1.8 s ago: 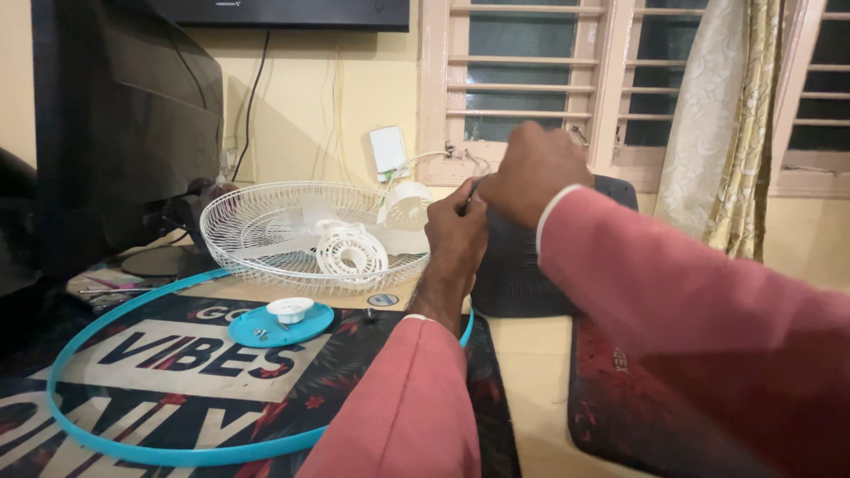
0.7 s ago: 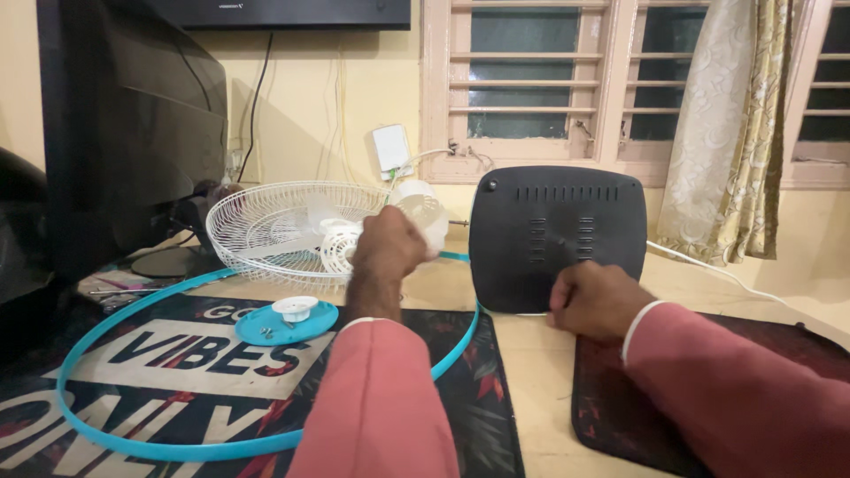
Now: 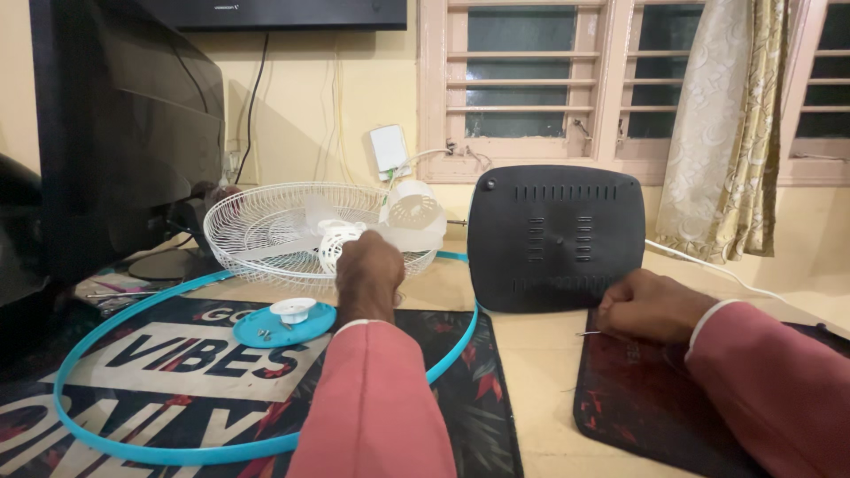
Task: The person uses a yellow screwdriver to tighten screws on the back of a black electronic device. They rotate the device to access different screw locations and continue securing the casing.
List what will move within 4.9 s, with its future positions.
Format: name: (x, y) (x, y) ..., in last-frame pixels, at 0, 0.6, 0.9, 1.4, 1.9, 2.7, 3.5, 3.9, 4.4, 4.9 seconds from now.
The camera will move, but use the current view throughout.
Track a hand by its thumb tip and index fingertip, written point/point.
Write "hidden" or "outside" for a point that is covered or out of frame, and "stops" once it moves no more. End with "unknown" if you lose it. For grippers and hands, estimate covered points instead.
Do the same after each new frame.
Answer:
small black rubber foot: hidden (488, 277) (489, 274) (498, 288) (500, 294) (503, 284) (513, 274) stops
left hand: (389, 272)/(378, 255) (480, 265)/(476, 261) (478, 261)/(479, 263) (491, 275)/(484, 279) (368, 276)/(350, 259) (487, 278)/(482, 267) (498, 272)/(490, 257) (502, 272)/(494, 262) (502, 266)/(494, 258) (505, 266)/(503, 261)
right hand: (602, 321)/(614, 328) (496, 281)/(486, 268) (505, 273)/(492, 271) (507, 282)/(496, 283) (509, 299)/(502, 292) (507, 291)/(503, 278) (520, 275)/(503, 275) (524, 275)/(518, 261) (518, 284)/(513, 270) (520, 281)/(514, 268)

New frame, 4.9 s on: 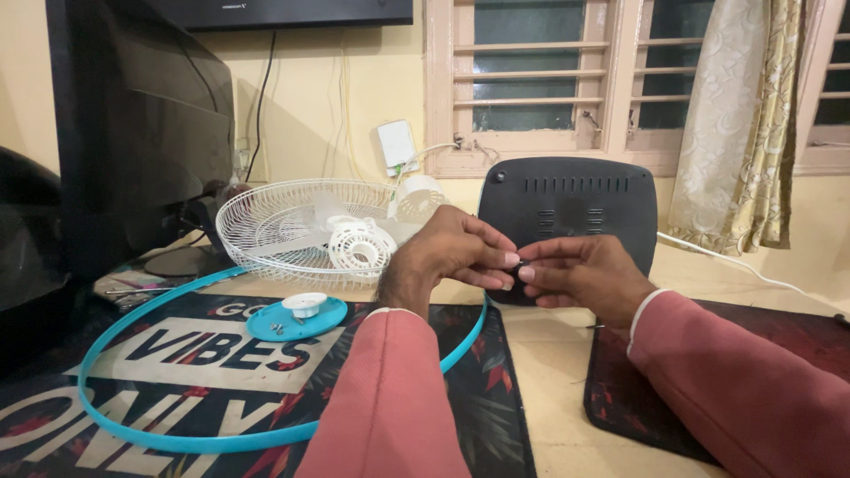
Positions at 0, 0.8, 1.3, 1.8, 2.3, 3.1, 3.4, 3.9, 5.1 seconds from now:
black plastic fan base: (568, 226) (568, 226) (568, 226) (568, 226) (568, 226) (568, 226) (558, 233) (551, 229) (558, 240)
small black rubber foot: (519, 267) (522, 265) (528, 261) (533, 261) (536, 263) (618, 215) (648, 198) (634, 188) (630, 184)
left hand: (513, 258)/(510, 253) (516, 260)/(508, 256) (531, 249)/(521, 258) (528, 258)/(530, 263) (532, 257)/(532, 263) (525, 236)/(462, 195) (503, 234)/(467, 206) (505, 217)/(452, 178) (611, 193)/(597, 168)
right hand: (528, 274)/(522, 261) (535, 269)/(528, 258) (542, 259)/(528, 250) (555, 252)/(540, 253) (556, 254)/(544, 257) (629, 220)/(629, 220) (655, 193)/(682, 173) (640, 186)/(665, 162) (643, 182)/(659, 156)

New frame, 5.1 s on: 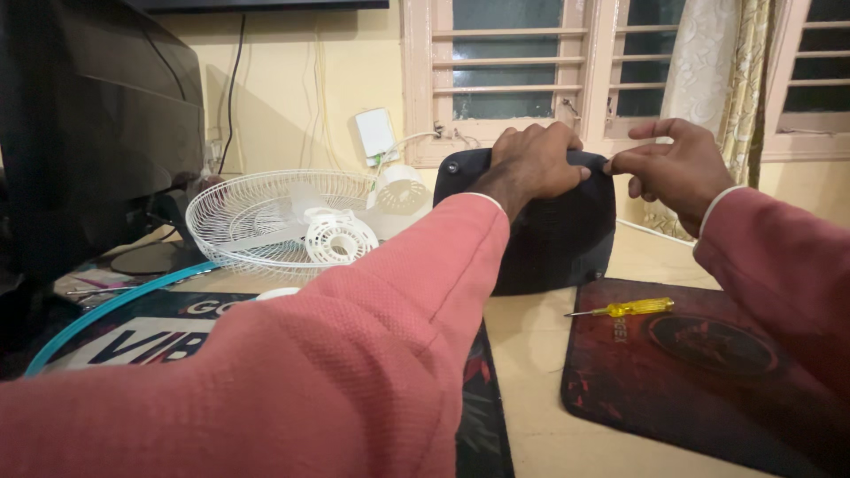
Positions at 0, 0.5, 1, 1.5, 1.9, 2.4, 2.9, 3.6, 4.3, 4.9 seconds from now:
yellow screwdriver: (624, 308) (624, 308) (624, 308) (624, 308) (624, 308) (624, 308) (624, 308) (624, 308) (624, 308) (679, 206)
left hand: (586, 177)/(573, 151) (591, 179)/(575, 156) (569, 173)/(576, 157) (568, 171)/(578, 154) (576, 170)/(577, 152) (601, 171)/(578, 153) (590, 166)/(579, 157) (597, 165)/(579, 158) stops
right hand: (618, 165)/(634, 139) (614, 164)/(628, 142) (617, 166)/(617, 164) (612, 167)/(613, 163) (614, 166)/(610, 162) (617, 163)/(613, 162) (618, 158)/(611, 160) (611, 159)/(609, 160) (615, 185)/(614, 188) (674, 204)/(671, 222)

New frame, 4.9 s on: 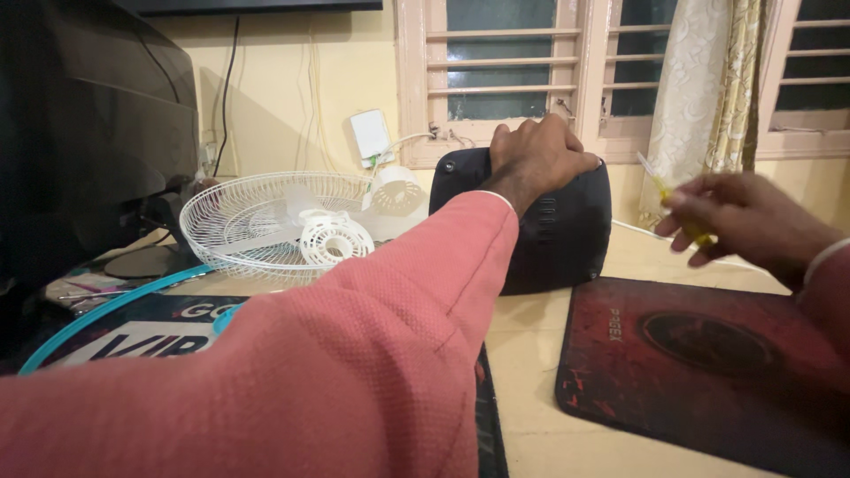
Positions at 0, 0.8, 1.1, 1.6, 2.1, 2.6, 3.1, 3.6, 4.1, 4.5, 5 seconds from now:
yellow screwdriver: (676, 204) (641, 184) (639, 181) (621, 170) (635, 173) (612, 167) (625, 173) (610, 166) (625, 172) (614, 168) (613, 167)
right hand: (671, 203)/(668, 221) (651, 190)/(659, 197) (647, 190)/(657, 197) (631, 166)/(649, 174) (609, 178)/(642, 180) (618, 170)/(644, 184) (630, 169)/(631, 200) (616, 168)/(637, 181) (620, 161)/(610, 186) (621, 174)/(636, 173) (629, 160)/(635, 173)

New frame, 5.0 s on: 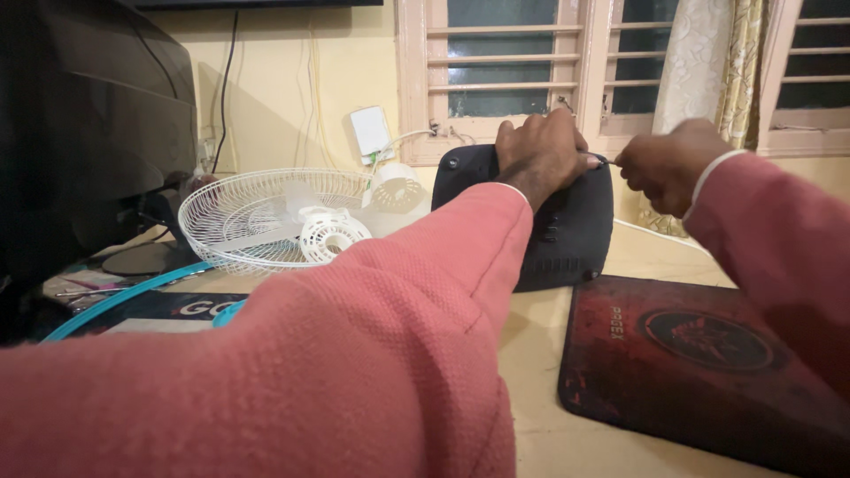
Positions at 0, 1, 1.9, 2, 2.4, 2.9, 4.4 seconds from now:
yellow screwdriver: (615, 163) (608, 164) (631, 170) (606, 161) hidden hidden hidden
right hand: (630, 157)/(636, 169) (618, 173)/(632, 168) (618, 166)/(633, 159) (618, 166)/(628, 175) (616, 167)/(625, 161) (658, 154)/(682, 155) (646, 158)/(644, 151)

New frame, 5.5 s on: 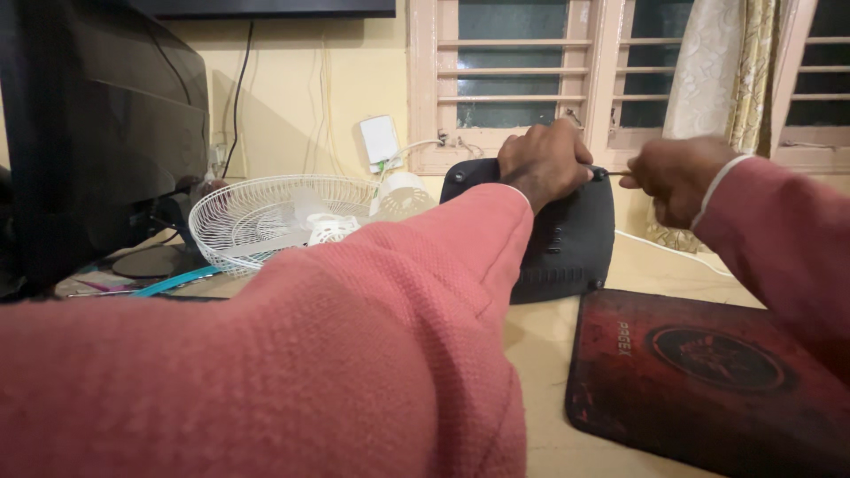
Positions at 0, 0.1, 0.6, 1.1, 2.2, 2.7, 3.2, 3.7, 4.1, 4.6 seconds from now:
black plastic fan base: (546, 234) (544, 234) (539, 234) (528, 223) stops
yellow screwdriver: (623, 174) (633, 182) (638, 225) (614, 204) (643, 316) stops
small black rubber foot: hidden hidden hidden (360, 307) (381, 291) (476, 267) (482, 267) (468, 278) (460, 285) (454, 282)
left hand: (586, 176)/(588, 163) (584, 176)/(587, 163) (587, 185)/(586, 160) (534, 203)/(557, 191) (382, 280)/(382, 274) (466, 260)/(452, 244) (458, 269)/(445, 257) (420, 282)/(428, 274) (442, 292)/(441, 262) (457, 269)/(440, 259)
right hand: (639, 163)/(633, 186) (634, 175)/(615, 182) (650, 206)/(634, 215) (599, 217)/(610, 207) (571, 251)/(584, 247) (487, 269)/(479, 261) (492, 266)/(487, 264) (477, 279)/(472, 274) (474, 293)/(471, 285) (470, 294)/(467, 282)

